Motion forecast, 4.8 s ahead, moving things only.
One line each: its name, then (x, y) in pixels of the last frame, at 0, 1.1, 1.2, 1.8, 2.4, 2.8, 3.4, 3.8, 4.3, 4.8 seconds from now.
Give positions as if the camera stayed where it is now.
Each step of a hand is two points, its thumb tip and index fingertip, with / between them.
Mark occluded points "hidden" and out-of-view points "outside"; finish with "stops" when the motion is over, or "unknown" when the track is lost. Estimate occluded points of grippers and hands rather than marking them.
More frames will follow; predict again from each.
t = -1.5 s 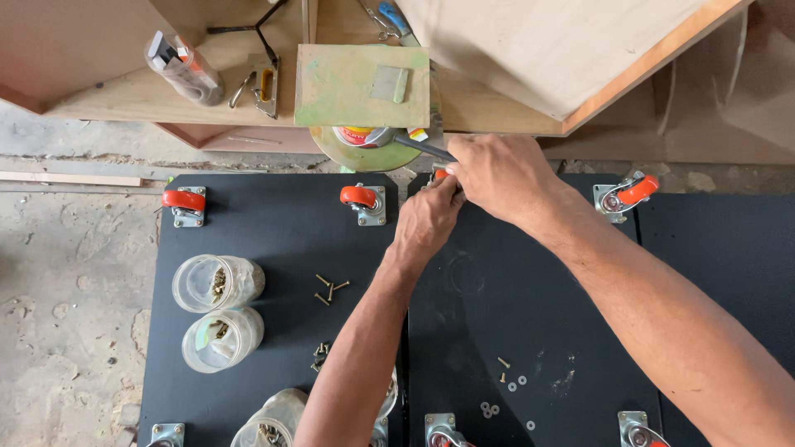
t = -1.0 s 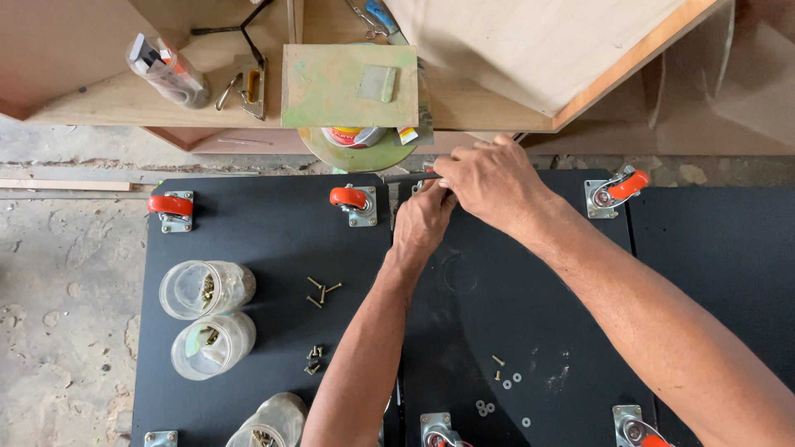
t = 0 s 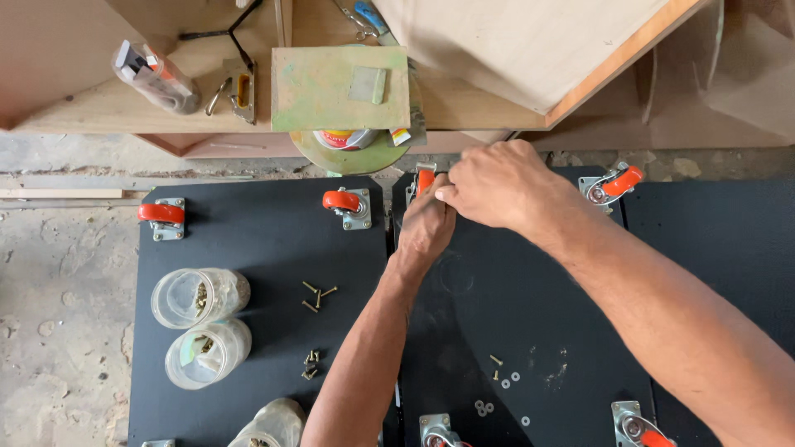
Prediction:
T-handle socket wrench: (447, 196) (434, 184) (441, 190) (441, 189) (435, 190) (428, 188) (452, 184) (480, 199) (705, 196) (695, 173)
left hand: (459, 203)/(452, 186) (454, 195)/(448, 194) (448, 201)/(449, 195) (450, 205)/(443, 203) (449, 205)/(442, 199) (446, 213)/(435, 193) (456, 203)/(448, 205) (490, 219)/(471, 200) (491, 329)/(446, 300) (491, 328)/(443, 301)
right hand: (441, 187)/(468, 200) (439, 185)/(478, 196) (424, 215)/(469, 234) (433, 182)/(464, 190) (404, 211)/(433, 228) (436, 227)/(451, 229) (432, 175)/(449, 160) (511, 196)/(508, 194) (726, 184)/(708, 154) (710, 163)/(689, 139)

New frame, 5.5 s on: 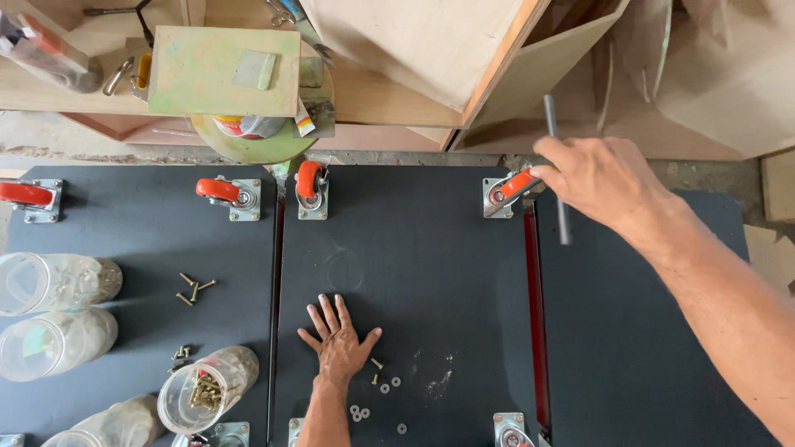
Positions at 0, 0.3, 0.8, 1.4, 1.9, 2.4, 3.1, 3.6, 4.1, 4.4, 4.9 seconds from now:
left hand: (380, 329)/(336, 297) (380, 328)/(336, 297) (380, 328)/(336, 297) (417, 280)/(379, 259) (565, 197)/(559, 184) (537, 196)/(537, 198) (537, 204)/(534, 199) (543, 197)/(539, 195) (541, 190)/(538, 193) (534, 192)/(528, 196) (537, 194)/(531, 196)
right hand: (551, 167)/(551, 152) (559, 175)/(553, 168) (568, 177)/(552, 166) (549, 176)/(545, 161) (543, 208)/(562, 229) (572, 180)/(566, 201) (563, 211)/(539, 204) (555, 201)/(554, 173) (558, 183)/(546, 162) (539, 170)/(560, 141) (538, 163)/(560, 149)

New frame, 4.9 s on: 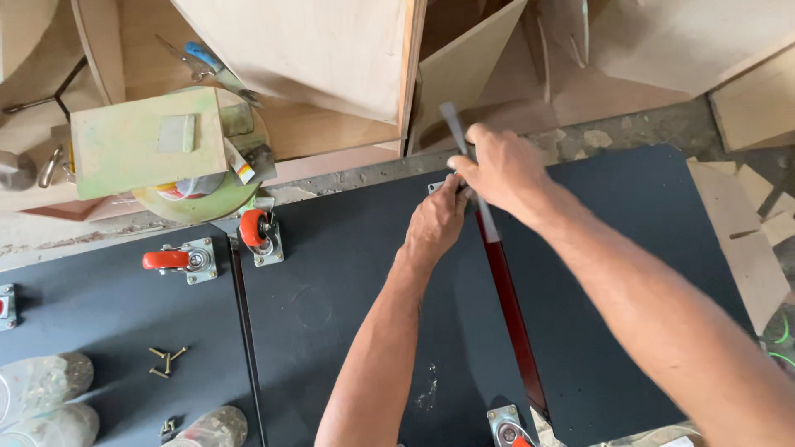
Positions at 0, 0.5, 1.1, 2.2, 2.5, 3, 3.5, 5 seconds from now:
T-handle socket wrench: (470, 178) (466, 173) (482, 158) (457, 184) (456, 164) (456, 173) (446, 185) (457, 182)
orange swivel caster wheel with brake: (443, 189) (450, 190) (461, 182) (457, 186) (447, 187) hidden hidden (465, 182)
left hand: (468, 199)/(464, 201) (468, 201)/(465, 200) (493, 191)/(485, 191) (469, 203)/(461, 206) (471, 197)/(469, 203) (464, 190)/(462, 194) (470, 199)/(465, 196) (458, 185)/(461, 182)
right hand: (453, 173)/(473, 154) (467, 182)/(471, 137) (496, 165)/(501, 169) (470, 190)/(463, 146) (487, 188)/(451, 150) (450, 191)/(477, 165) (439, 195)/(467, 198) (484, 232)/(469, 227)

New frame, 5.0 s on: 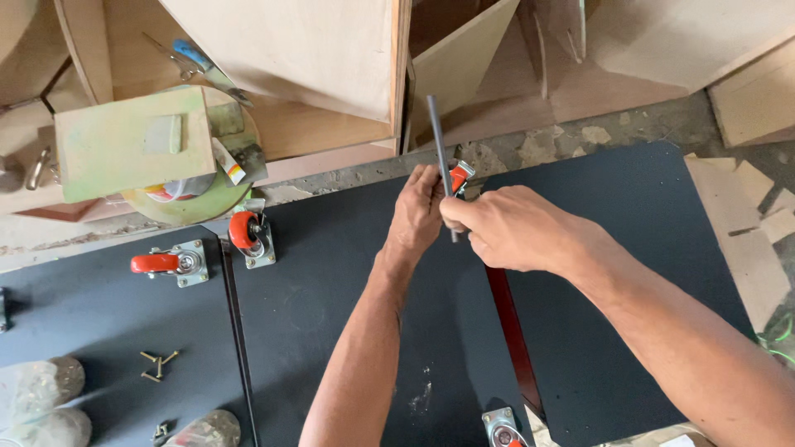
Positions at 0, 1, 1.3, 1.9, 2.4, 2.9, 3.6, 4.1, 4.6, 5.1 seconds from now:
T-handle socket wrench: (446, 181) (478, 166) (488, 165) (491, 169) (488, 175) (490, 171) (494, 179) (480, 179) (489, 185) (478, 178)
orange swivel caster wheel with brake: (455, 181) hidden hidden (450, 182) (455, 178) (455, 176) (453, 179) (441, 192) (443, 185) (450, 179)
left hand: (448, 184)/(450, 181) (480, 175)/(474, 180) (498, 174)/(491, 182) (502, 181)/(488, 188) (501, 187)/(485, 197) (504, 180)/(489, 193) (488, 191)/(490, 185) (483, 201)/(484, 200) (472, 211)/(478, 199) (479, 196)/(479, 190)
right hand: (473, 234)/(458, 228) (480, 206)/(486, 172) (507, 182)/(505, 174) (517, 174)/(505, 172) (526, 170)/(504, 169) (522, 168)/(500, 165) (485, 208)/(493, 213) (466, 195)/(488, 220) (477, 173)/(493, 201) (480, 201)/(503, 232)

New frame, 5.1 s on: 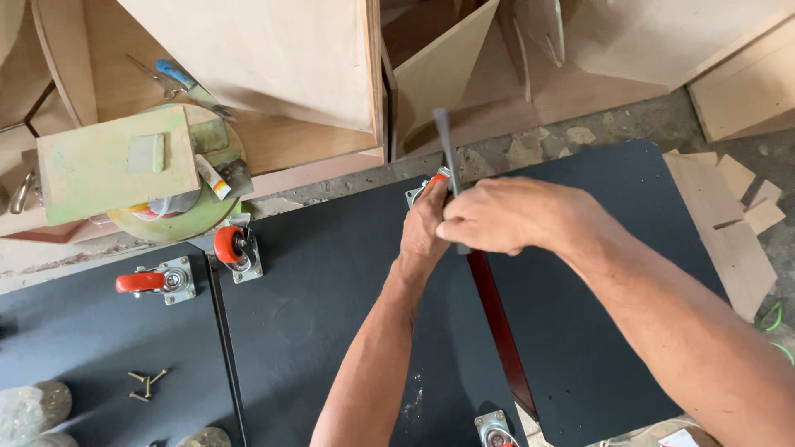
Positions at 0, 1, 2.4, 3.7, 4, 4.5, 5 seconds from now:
T-handle socket wrench: (455, 185) (449, 186) (334, 316) (332, 315) (331, 313) (333, 314) (403, 254)
left hand: (459, 202)/(459, 196) (457, 210)/(449, 205) (339, 313)/(342, 327) (339, 315)/(326, 318) (341, 314)/(326, 319) (340, 315)/(328, 320) (404, 271)/(395, 263)
right hand: (453, 209)/(477, 238) (434, 217)/(466, 227) (446, 228)/(442, 217) (446, 226)/(449, 226) (448, 221)/(449, 225) (413, 256)/(427, 258) (437, 250)/(451, 185)

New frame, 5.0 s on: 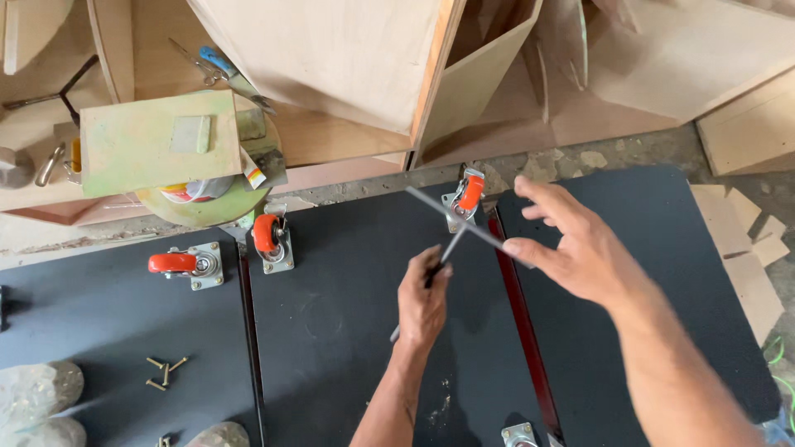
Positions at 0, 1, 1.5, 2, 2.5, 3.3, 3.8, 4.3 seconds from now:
T-handle socket wrench: (447, 252) (495, 177) (506, 154) (528, 172) (495, 180) (530, 177) (506, 172) (527, 178)
orange swivel caster wheel with brake: (466, 197) (473, 191) (477, 188) (483, 182) (483, 181) (482, 178) (482, 180) (491, 175)
left hand: (447, 269)/(438, 261) (502, 195)/(498, 194) (513, 197)/(507, 191) (522, 192)/(518, 190) (485, 198)/(488, 195) (526, 187)/(528, 176) (521, 179)/(508, 189) (529, 177)/(521, 192)
right hand: (504, 244)/(522, 181) (523, 172)/(510, 180) (520, 171)/(506, 164) (529, 206)/(554, 216) (492, 199)/(518, 213) (555, 247)/(544, 240) (531, 132)/(554, 144) (517, 147)/(514, 151)

